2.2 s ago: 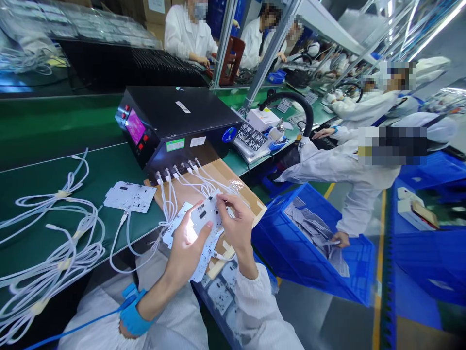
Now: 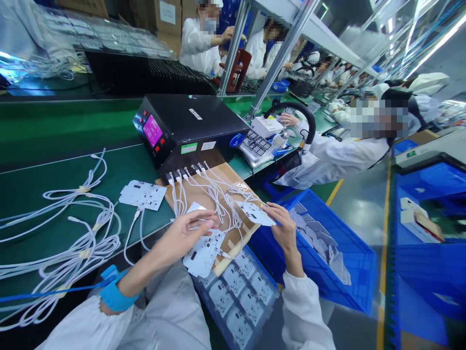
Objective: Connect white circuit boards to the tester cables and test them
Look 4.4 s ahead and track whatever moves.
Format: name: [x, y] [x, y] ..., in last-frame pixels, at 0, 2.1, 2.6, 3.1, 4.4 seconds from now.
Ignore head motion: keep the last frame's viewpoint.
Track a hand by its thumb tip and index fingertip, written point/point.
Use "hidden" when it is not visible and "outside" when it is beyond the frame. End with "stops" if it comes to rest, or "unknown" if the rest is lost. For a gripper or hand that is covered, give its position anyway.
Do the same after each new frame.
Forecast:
white circuit board: [256, 214] [239, 219] stops

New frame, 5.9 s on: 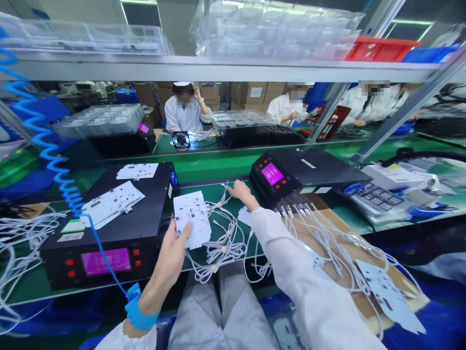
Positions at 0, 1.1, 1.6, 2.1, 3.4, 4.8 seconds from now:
white circuit board: [191, 216] [189, 197] [190, 199] [196, 203] [190, 194] [192, 193]
white circuit board: [196, 229] [195, 205] [196, 208] [200, 211] [195, 201] [195, 202]
left hand: [193, 218]/[189, 210] [193, 199]/[187, 197] [194, 200]/[189, 196] [201, 203]/[188, 194] [195, 195]/[188, 191] [197, 196]/[189, 190]
right hand: [226, 187]/[233, 186] [209, 191]/[208, 193] [211, 192]/[209, 195] [214, 195]/[213, 197] [210, 193]/[213, 192] unknown

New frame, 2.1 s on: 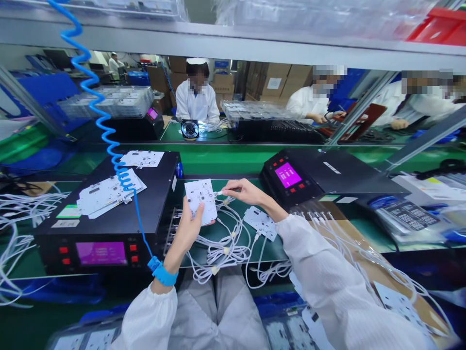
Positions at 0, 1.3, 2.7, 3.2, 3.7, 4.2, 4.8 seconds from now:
white circuit board: [200, 199] [196, 190] [197, 190] [197, 189] [198, 185] stops
white circuit board: [204, 209] [200, 198] [199, 198] [200, 197] [190, 183] stops
white tester cable: [226, 201] [222, 198] [222, 201] [222, 201] [221, 196] [224, 187] [224, 187]
left hand: [206, 201]/[193, 188] [200, 191]/[193, 185] [202, 192]/[194, 184] [202, 192]/[194, 185] [200, 192]/[196, 184] [201, 193]/[198, 184] [205, 194]/[202, 187]

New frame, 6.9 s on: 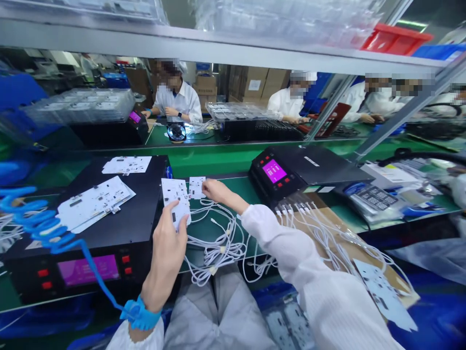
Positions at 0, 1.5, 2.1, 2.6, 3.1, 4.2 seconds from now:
white circuit board: [197, 188] [209, 189] stops
white circuit board: [175, 201] [185, 197] [180, 195] [195, 201] [191, 203] [197, 204]
white tester cable: [208, 203] [228, 194] stops
white tester cable: [226, 233] [234, 225] [241, 223] [242, 228] [244, 224] [243, 224]
left hand: [184, 214]/[178, 202] [189, 210]/[190, 201] [186, 207]/[187, 197] [201, 207]/[201, 206] [202, 211]/[170, 190] [204, 212]/[185, 191]
right hand: [203, 192]/[201, 191] [212, 205]/[214, 203] [212, 202]/[213, 204] [210, 203]/[212, 203] [218, 195]/[214, 204] [222, 204]/[219, 215]

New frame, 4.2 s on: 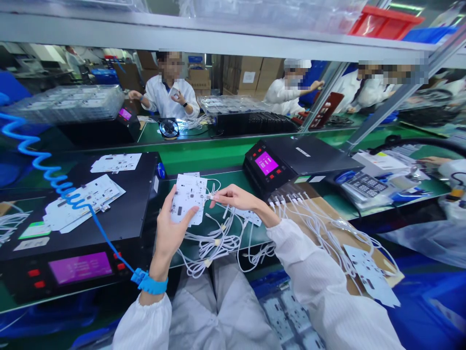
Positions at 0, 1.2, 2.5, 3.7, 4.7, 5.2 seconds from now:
white circuit board: [189, 198] [179, 200] [185, 196] [186, 204] [188, 187] [180, 187]
white tester cable: [226, 214] [227, 210] hidden hidden [222, 212] [210, 205]
left hand: [196, 206]/[176, 186] [187, 203]/[169, 195] [185, 205]/[181, 196] [191, 206]/[186, 194] [192, 209]/[178, 190] [99, 213]/[53, 177]
right hand: [212, 197]/[211, 209] [213, 198]/[215, 197] [190, 202]/[184, 199] [189, 199]/[186, 200] [195, 173]/[196, 174] [186, 175]/[185, 176]

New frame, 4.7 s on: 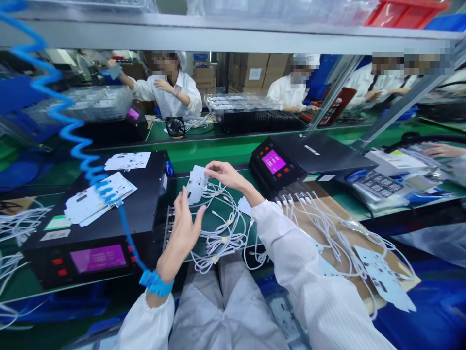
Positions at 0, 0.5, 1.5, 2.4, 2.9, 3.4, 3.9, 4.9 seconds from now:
white circuit board: [196, 186] [187, 185] [191, 196] [191, 196] hidden hidden hidden hidden
stack of white circuit boards: [98, 198] [98, 198] [108, 193] [215, 198] [190, 207] [187, 207] [190, 204] [195, 206]
white tester cable: [229, 210] [218, 203] [225, 197] stops
white tester cable: [224, 239] [224, 239] [224, 239] [224, 239] [231, 230] [231, 224] stops
left hand: [200, 207]/[186, 188] [114, 209]/[73, 175] [128, 200]/[83, 179] [220, 196]/[212, 193] [194, 204]/[178, 195] [192, 204]/[173, 195] [195, 202]/[175, 188] [198, 204]/[179, 189]
right hand: [203, 172]/[204, 173] [193, 174]/[192, 174] [148, 196]/[155, 193] [237, 187]/[233, 190] [234, 202]/[231, 203] [230, 209]/[224, 207] [221, 210]/[222, 212] [221, 205]/[218, 208]

